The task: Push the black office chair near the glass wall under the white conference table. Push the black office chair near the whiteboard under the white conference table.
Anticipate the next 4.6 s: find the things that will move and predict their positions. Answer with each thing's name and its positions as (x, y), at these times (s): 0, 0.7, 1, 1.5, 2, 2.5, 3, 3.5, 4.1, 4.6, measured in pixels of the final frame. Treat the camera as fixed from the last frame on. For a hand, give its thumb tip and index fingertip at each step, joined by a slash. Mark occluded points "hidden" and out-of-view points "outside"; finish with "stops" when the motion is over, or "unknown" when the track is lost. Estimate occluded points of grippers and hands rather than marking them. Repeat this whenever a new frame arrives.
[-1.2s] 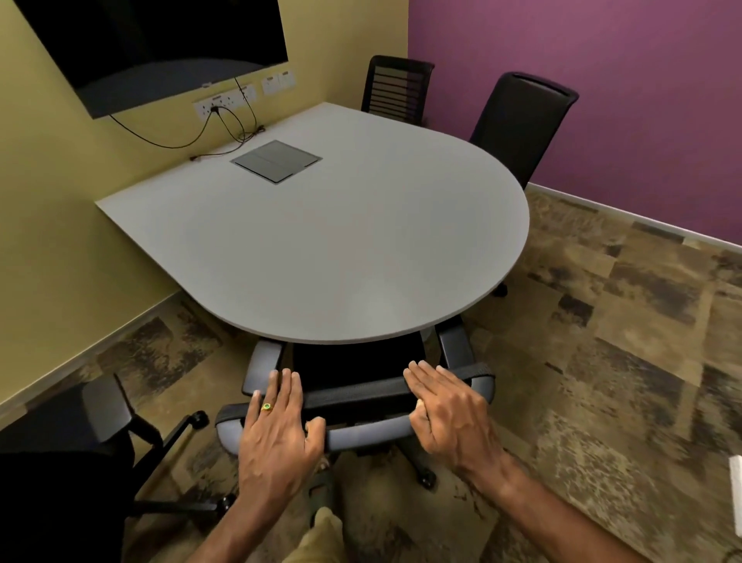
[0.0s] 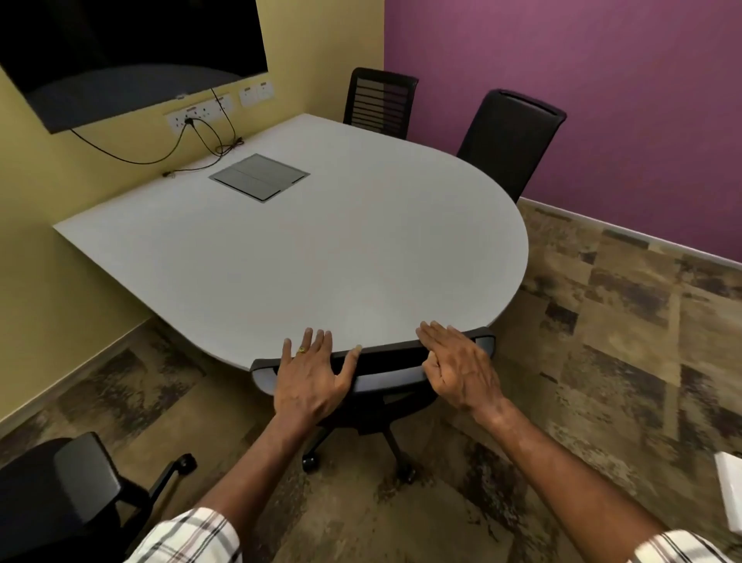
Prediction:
black office chair: (373, 387) (318, 401) stops
black office chair: (64, 505) (64, 505) (64, 505) (64, 505) (64, 505) outside outside outside outside outside
left hand: (357, 348)/(327, 330) (308, 481)/(235, 444) outside unknown
right hand: (432, 355)/(424, 329) (367, 451)/(356, 401) outside/(294, 505) outside outside outside outside outside outside outside

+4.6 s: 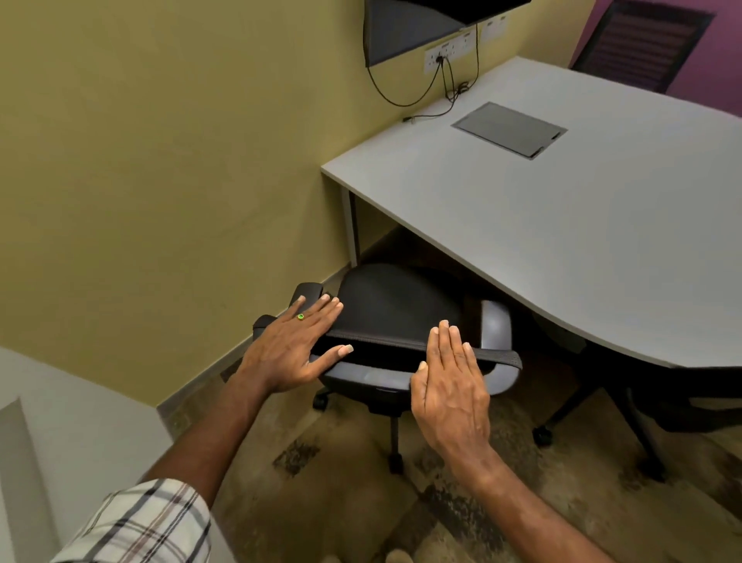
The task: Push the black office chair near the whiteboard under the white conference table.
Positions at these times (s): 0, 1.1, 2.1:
black office chair: (392, 345) (404, 238) (386, 195)
left hand: (343, 343)/(338, 299) (385, 188)/(395, 169) (421, 169)/(440, 163)
right hand: (425, 364)/(438, 333) (436, 217)/(454, 215) (465, 241)/(500, 237)

